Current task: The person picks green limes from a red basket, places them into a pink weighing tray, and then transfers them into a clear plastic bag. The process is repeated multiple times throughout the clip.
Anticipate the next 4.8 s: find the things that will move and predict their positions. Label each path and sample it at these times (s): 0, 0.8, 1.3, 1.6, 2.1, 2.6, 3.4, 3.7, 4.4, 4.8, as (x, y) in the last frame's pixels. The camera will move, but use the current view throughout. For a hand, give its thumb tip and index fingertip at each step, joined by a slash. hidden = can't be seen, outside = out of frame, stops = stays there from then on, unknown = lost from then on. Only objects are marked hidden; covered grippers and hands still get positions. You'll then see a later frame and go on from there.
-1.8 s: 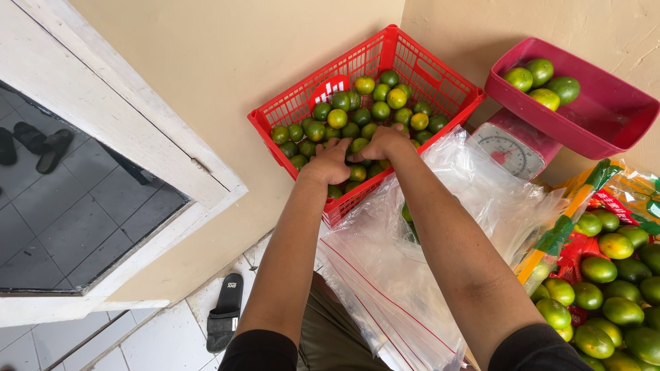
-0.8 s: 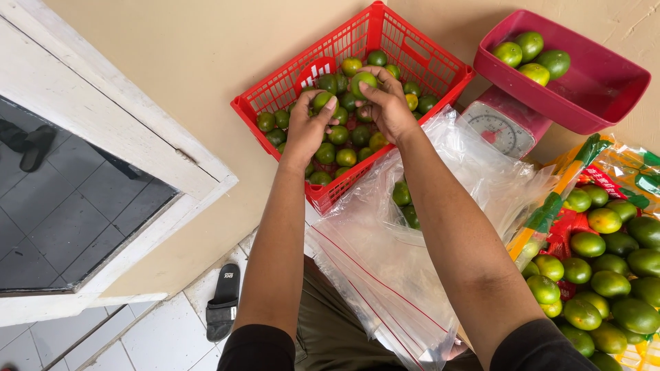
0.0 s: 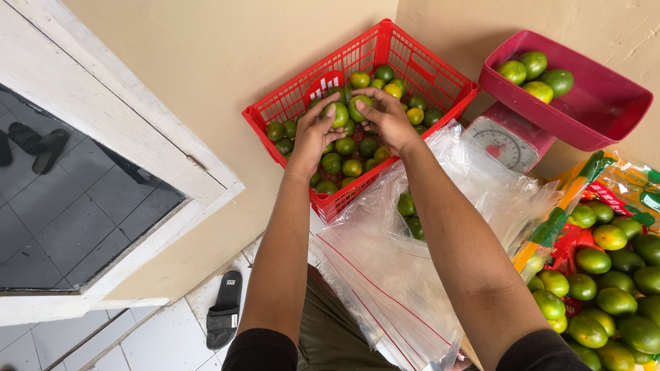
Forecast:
yellowish lime: (336, 114) (335, 114) (342, 121) (350, 114) (516, 58) (571, 94) (568, 91) stops
left hand: (333, 106)/(339, 93) (339, 113)/(335, 98) (325, 106)/(341, 115) (343, 107)/(350, 112) (510, 88)/(498, 57) (546, 100)/(543, 98) (540, 100)/(545, 96) (481, 81)/(493, 65) (330, 151)/(329, 152) (319, 162)/(327, 150)
right hand: (356, 99)/(351, 92) (351, 121)/(351, 107) (342, 118)/(342, 109) (343, 101)/(347, 108) (507, 48)/(516, 47) (562, 93)/(575, 84) (574, 86)/(572, 80) (555, 37)/(551, 35) (352, 156)/(341, 142) (358, 164)/(354, 161)

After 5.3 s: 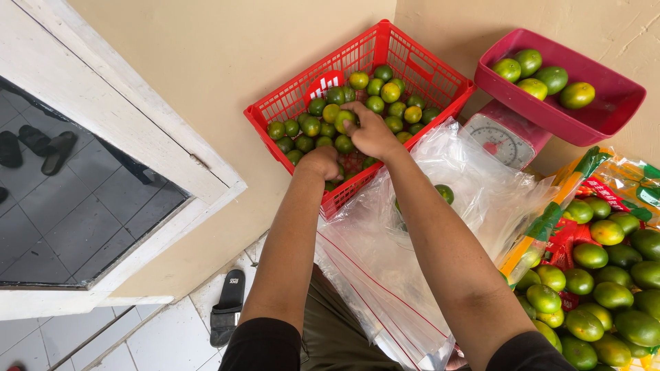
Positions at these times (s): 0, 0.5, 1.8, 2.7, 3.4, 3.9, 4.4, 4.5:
green lime: (336, 172) (334, 118) (333, 113) (336, 112) (331, 110) stops
yellow-green lime: (345, 122) (361, 106) (359, 109) (362, 107) (359, 104) (362, 100) (358, 102) (350, 119)
left hand: (339, 176)/(335, 165) (330, 108)/(336, 104) (333, 104)/(336, 100) (328, 100)/(335, 101) (331, 99)/(335, 93) (336, 106)/(334, 90) (341, 108)/(335, 82) (339, 109)/(332, 84)
right hand: (348, 118)/(344, 106) (377, 96)/(358, 90) (355, 101)/(354, 94) (357, 99)/(357, 89) (349, 106)/(357, 86) (352, 103)/(365, 82) (351, 103)/(354, 84) (344, 126)/(346, 102)

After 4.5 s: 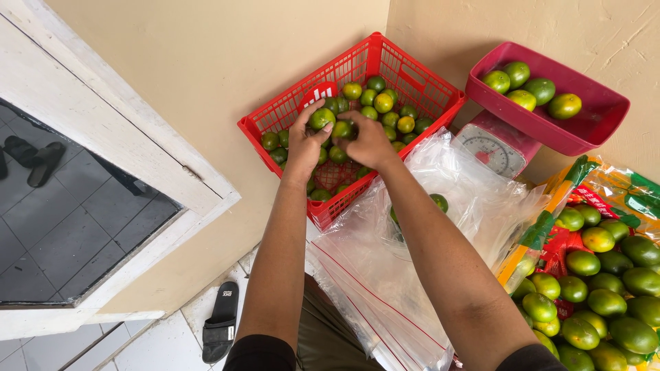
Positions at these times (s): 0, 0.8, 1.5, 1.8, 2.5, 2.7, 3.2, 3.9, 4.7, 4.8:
light green lime: (496, 81) (496, 81) (496, 81) (496, 81) (496, 81) (496, 81) (496, 81) (497, 82) (489, 71) (469, 87)
green lime: (322, 120) (337, 119) (386, 107) (547, 70) (549, 107) (558, 106) (563, 112) stops
left hand: (332, 121)/(325, 97) (340, 125)/(337, 103) (383, 127)/(371, 102) (501, 114)/(502, 72) (505, 125)/(525, 101) (493, 122)/(519, 102) (480, 115)/(503, 91) (484, 104)/(482, 85) (469, 78)/(461, 71) (454, 89)/(448, 78)
right hand: (338, 138)/(339, 114) (346, 107)/(339, 100) (379, 100)/(385, 94) (524, 66)/(531, 61) (537, 105)/(536, 99) (547, 96)/(547, 97) (563, 92)/(555, 93) (498, 87)/(506, 74) (473, 83)/(497, 70) (454, 97)/(475, 86)

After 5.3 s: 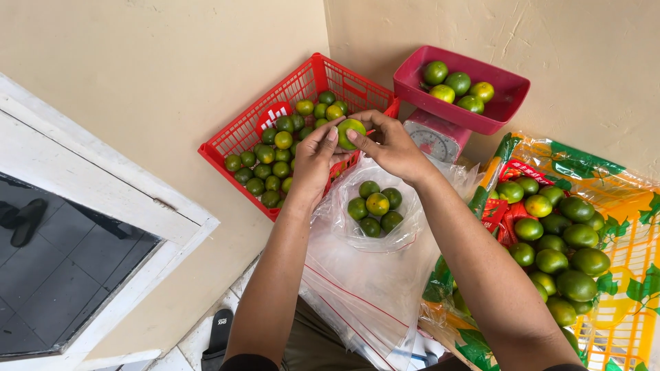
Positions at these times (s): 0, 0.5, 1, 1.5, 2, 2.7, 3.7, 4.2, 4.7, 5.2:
light green lime: (351, 134) (363, 143) (366, 178) (355, 183) (357, 181) (357, 181) hidden hidden hidden hidden
yellow-green lime: (441, 94) (441, 94) (441, 94) (441, 94) (441, 94) (441, 94) (441, 94) (435, 94) (428, 88) (415, 102)
left hand: (337, 129)/(344, 116) (349, 137)/(350, 128) (352, 197)/(351, 188) (341, 203)/(344, 174) (345, 194)/(347, 172) (345, 187)/(349, 169) (414, 110)/(416, 93) (427, 100)/(422, 95) (419, 86)/(417, 77) (405, 90)/(416, 80)
right hand: (346, 128)/(348, 116) (355, 135)/(360, 131) (360, 180)/(371, 169) (360, 183)/(361, 172) (365, 184)/(363, 171) (368, 176)/(365, 164) (441, 88)/(446, 80) (435, 101)/(443, 90) (417, 106)/(436, 77) (412, 97)/(418, 82)

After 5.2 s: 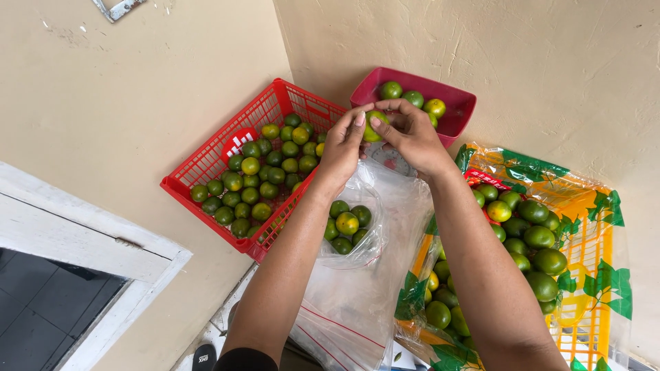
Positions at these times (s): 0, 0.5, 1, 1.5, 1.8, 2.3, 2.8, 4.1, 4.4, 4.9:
yellow-green lime: (373, 126) (354, 130) (346, 136) (336, 189) (323, 208) (310, 213) hidden hidden hidden (310, 215)
green lime: (430, 121) (430, 121) (430, 121) (430, 121) (430, 121) (430, 121) (430, 121) (416, 97) (397, 111) (349, 133)
left hand: (363, 116)/(373, 105) (349, 129)/(347, 112) (340, 132)/(342, 115) (321, 209)/(315, 198) (301, 225)/(307, 196) (295, 222)/(308, 190) (319, 198)/(326, 170) (401, 99)/(404, 91) (382, 110)/(387, 97) (344, 127)/(343, 113)
right hand: (370, 121)/(375, 106) (357, 123)/(358, 117) (344, 131)/(347, 118) (333, 191)/(336, 177) (323, 220)/(324, 197) (324, 222)/(313, 206) (333, 191)/(327, 176) (407, 106)/(421, 92) (380, 127)/(399, 100) (346, 131)/(348, 116)

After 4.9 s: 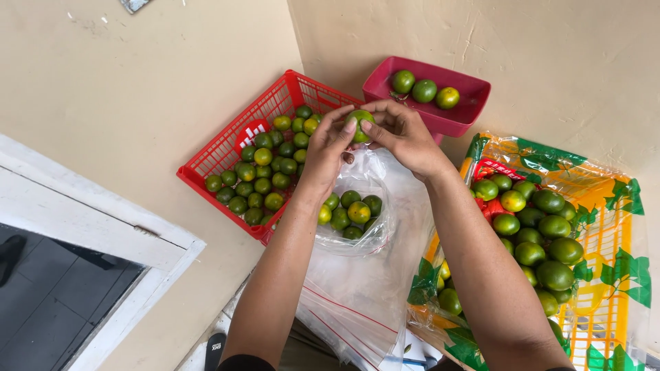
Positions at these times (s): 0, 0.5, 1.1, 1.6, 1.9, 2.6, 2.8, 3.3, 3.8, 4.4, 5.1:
dark green lime: (424, 91) (424, 91) (424, 91) (424, 91) (424, 91) (424, 91) (424, 91) (424, 91) (417, 95) (416, 97) (380, 107)
green lime: (360, 126) (339, 131) (341, 147) (336, 192) (337, 192) (337, 190) (337, 190) hidden hidden hidden hidden
left hand: (354, 119)/(354, 106) (330, 128)/(332, 114) (335, 143)/(334, 131) (316, 206)/(316, 186) (315, 201)/(316, 185) (325, 188)/(330, 173) (323, 184)/(334, 167) (374, 130)/(376, 110) (409, 110)/(405, 98) (398, 111)/(402, 97) (369, 101)/(377, 85)
right hand: (357, 123)/(358, 109) (347, 125)/(345, 114) (339, 142)/(341, 131) (333, 192)/(336, 181) (340, 187)/(340, 180) (344, 176)/(339, 171) (345, 163)/(341, 159) (393, 111)/(389, 104) (433, 112)/(418, 82) (420, 109)/(422, 88) (398, 94)/(389, 94)

